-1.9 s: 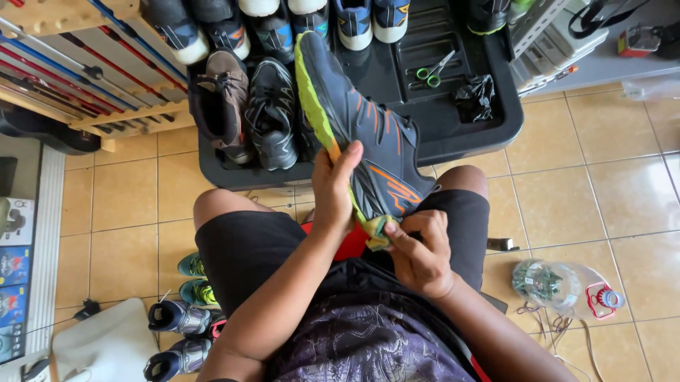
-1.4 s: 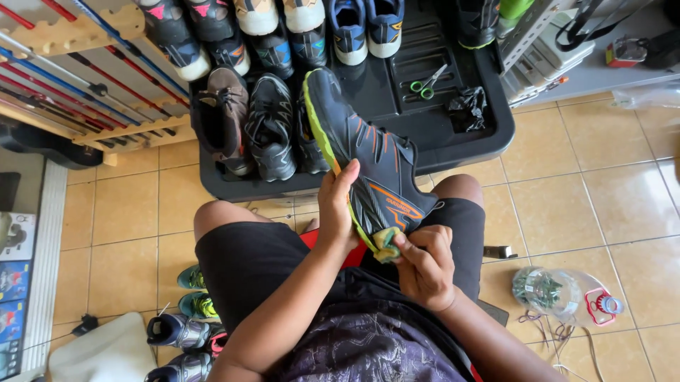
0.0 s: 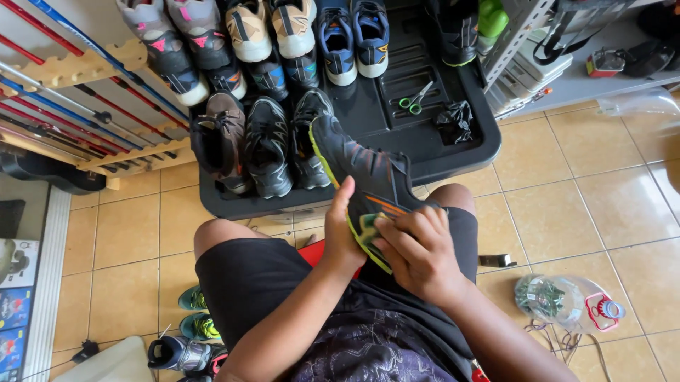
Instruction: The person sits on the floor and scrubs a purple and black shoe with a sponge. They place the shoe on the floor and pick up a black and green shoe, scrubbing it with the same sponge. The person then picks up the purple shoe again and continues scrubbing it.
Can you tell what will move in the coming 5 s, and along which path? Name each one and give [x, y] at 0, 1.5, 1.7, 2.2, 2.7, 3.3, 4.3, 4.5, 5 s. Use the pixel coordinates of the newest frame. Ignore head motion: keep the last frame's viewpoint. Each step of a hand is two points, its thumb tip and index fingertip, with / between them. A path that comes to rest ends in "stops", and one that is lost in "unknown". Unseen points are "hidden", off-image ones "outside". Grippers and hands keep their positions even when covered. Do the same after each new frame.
dark gray hiking shoe with lime-green sole: [363, 178] [414, 214] [413, 210] [396, 234] [402, 231] [392, 214] [403, 214] [401, 206] [382, 216]
yellow and green sponge: [371, 227] [401, 210] [392, 240] [377, 198] [383, 167] [380, 239] [417, 269] [396, 226] [422, 285]
left hand: [352, 179]/[377, 182] [425, 253]/[382, 205] [418, 258]/[383, 211] [407, 244]/[372, 206] [404, 240]/[352, 175] [360, 163]/[351, 153] [373, 149]/[357, 144] [381, 149]/[362, 144] [338, 161]/[335, 161]
right hand: [380, 241]/[380, 225] [419, 224]/[420, 198] [409, 255]/[409, 235] [386, 218]/[389, 205] [393, 168]/[395, 157] [389, 254]/[391, 254] [432, 273]/[417, 268] [409, 232]/[398, 228] [441, 290]/[423, 285]

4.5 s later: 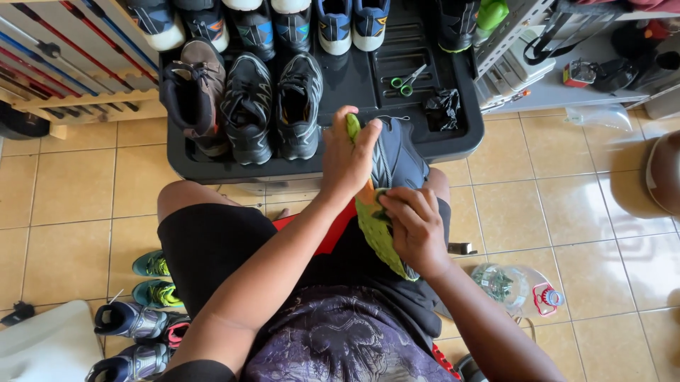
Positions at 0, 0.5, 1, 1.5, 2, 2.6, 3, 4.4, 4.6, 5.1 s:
dark gray hiking shoe with lime-green sole: [388, 180] [365, 190] [358, 190] [365, 185] [370, 182] [388, 220] [388, 186] [381, 211] [378, 219] [357, 191]
yellow and green sponge: [381, 199] [399, 261] [396, 266] [384, 235] [370, 206] [378, 148] [381, 194] [376, 169] [381, 199] [391, 258]
left hand: [376, 118]/[354, 112] [327, 128]/[323, 128] [312, 132]/[312, 133] [334, 129]/[323, 123] [339, 129]/[326, 121] [355, 136]/[354, 118] [336, 137]/[356, 117] [349, 138]/[360, 120] [358, 142]/[351, 121] [314, 138]/[311, 133]
right hand: [394, 207]/[384, 202] [417, 266]/[401, 261] [419, 272]/[401, 267] [392, 237]/[385, 231] [378, 215]/[371, 212] [387, 149]/[381, 138] [384, 204]/[378, 197] [378, 192]/[369, 181] [368, 183]/[357, 174] [401, 265]/[393, 256]

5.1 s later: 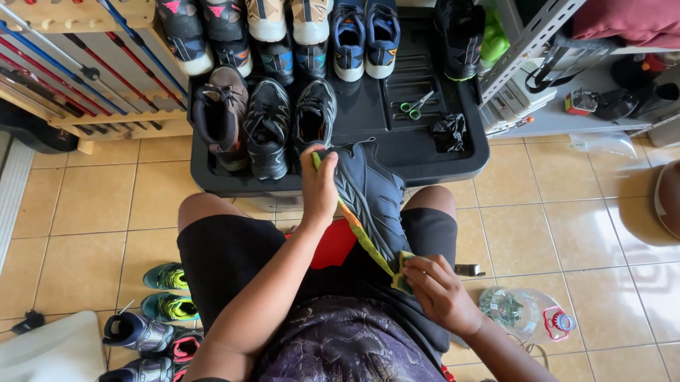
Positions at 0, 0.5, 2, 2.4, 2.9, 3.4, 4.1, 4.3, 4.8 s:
dark gray hiking shoe with lime-green sole: [370, 207] [365, 211] [390, 225] [375, 231] [379, 224] [383, 237] [377, 233] [373, 229] [390, 236]
yellow and green sponge: [403, 272] [426, 271] [358, 262] [400, 259] [404, 250] [417, 252] [418, 225] [416, 217] [440, 194]
left hand: [331, 156]/[328, 152] [309, 153]/[310, 164] [394, 194]/[380, 189] [383, 195]/[367, 193] [382, 198]/[369, 189] [363, 207]/[352, 202] [360, 251]/[347, 237] [369, 259]/[356, 240] [356, 275]/[346, 264]
right hand: [412, 279]/[405, 270] [435, 280]/[434, 270] [373, 269]/[365, 258] [409, 260]/[401, 253] [411, 245]/[407, 239] [431, 245]/[429, 238] [429, 224]/[425, 213] [410, 224]/[419, 207] [443, 191]/[440, 184]

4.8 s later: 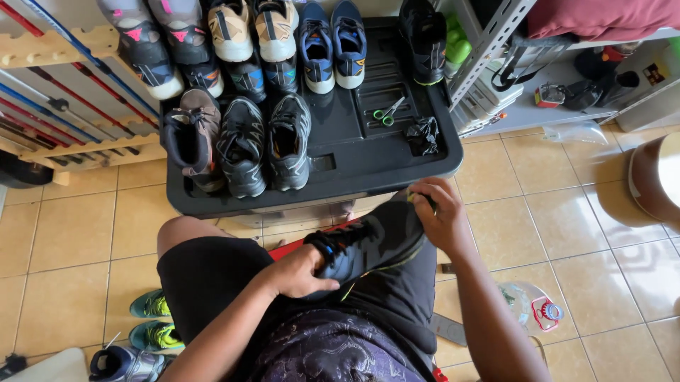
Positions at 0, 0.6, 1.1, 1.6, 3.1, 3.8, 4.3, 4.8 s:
dark gray hiking shoe with lime-green sole: [370, 242] [349, 248] [357, 223] [353, 218] [299, 237] [283, 238] [273, 241] [272, 242]
yellow and green sponge: [412, 197] [387, 194] [372, 190] [368, 191] [336, 214] [317, 216] [300, 220] [301, 210]
left hand: [338, 285]/[329, 275] [329, 258]/[300, 226] [381, 257]/[371, 189] [371, 243]/[357, 184] [329, 241]/[299, 175] [307, 237]/[270, 177] [300, 237]/[260, 178] [301, 240]/[262, 179]
right hand: [415, 194]/[412, 187] [391, 187]/[386, 185] [363, 213]/[361, 211] [359, 208]/[359, 200] [330, 230]/[334, 220] [311, 223]/[312, 218] [302, 226]/[304, 213] [306, 222]/[293, 208]

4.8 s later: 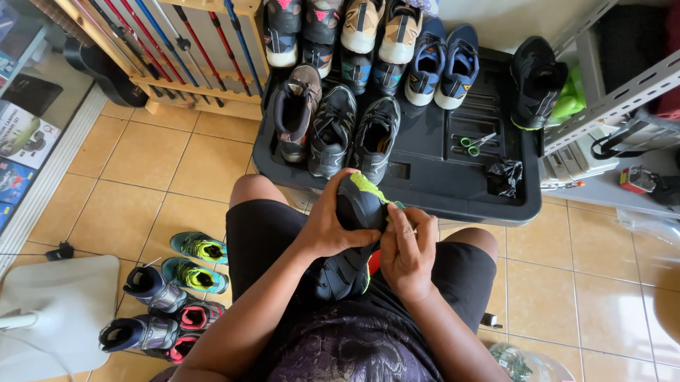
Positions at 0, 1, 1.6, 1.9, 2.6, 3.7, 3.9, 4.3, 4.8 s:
dark gray hiking shoe with lime-green sole: [354, 228] [352, 219] [344, 236] [371, 219] [263, 162] [183, 256] [176, 257] [173, 257] [164, 253]
yellow and green sponge: [396, 208] [381, 199] [396, 284] [382, 253] [355, 195] [382, 258] [381, 259] [382, 261] [358, 225]
left hand: [384, 236]/[362, 168] [368, 194]/[338, 149] [329, 190]/[314, 174] [357, 226]/[329, 172] [221, 225]/[205, 195] [177, 263]/[160, 255] [182, 250]/[189, 264] [187, 265]/[171, 271] [187, 214]/[178, 211]
right hand: [396, 221]/[391, 204] [375, 206]/[381, 199] [397, 285]/[394, 279] [397, 236]/[399, 240] [363, 187]/[359, 180] [379, 251]/[376, 245] [380, 250]/[377, 246] [381, 253]/[378, 246] [362, 220]/[355, 209]

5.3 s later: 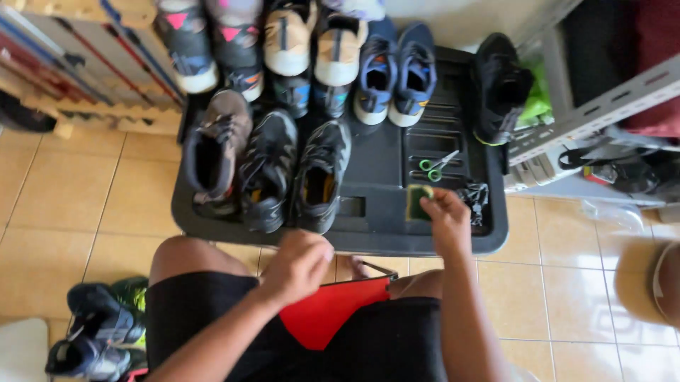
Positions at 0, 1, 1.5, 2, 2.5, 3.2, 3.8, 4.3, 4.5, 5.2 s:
dark gray hiking shoe with lime-green sole: [499, 88] [464, 177] [373, 309] [364, 341] [373, 346] [352, 321] [353, 315] [352, 297] [347, 292] [339, 300]
yellow and green sponge: [420, 203] [475, 255] [458, 338] [393, 315] [385, 298] [343, 313] [343, 297] [342, 354] [337, 336] [337, 314]
left hand: [326, 249]/[329, 247] [366, 231]/[370, 222] [362, 314]/[353, 224] [341, 290]/[377, 264] [381, 262]/[394, 274] [346, 236]/[360, 240] [344, 232]/[353, 233] [334, 232]/[331, 226] [337, 231]/[331, 225] [333, 234]/[325, 229]
right hand: [423, 199]/[427, 194] [481, 260]/[489, 247] [466, 339]/[465, 326] [391, 335]/[409, 290] [389, 313]/[398, 293] [345, 323]/[351, 312] [345, 307]/[354, 294] [344, 361]/[348, 351] [340, 344]/[344, 334] [341, 320]/[346, 310]

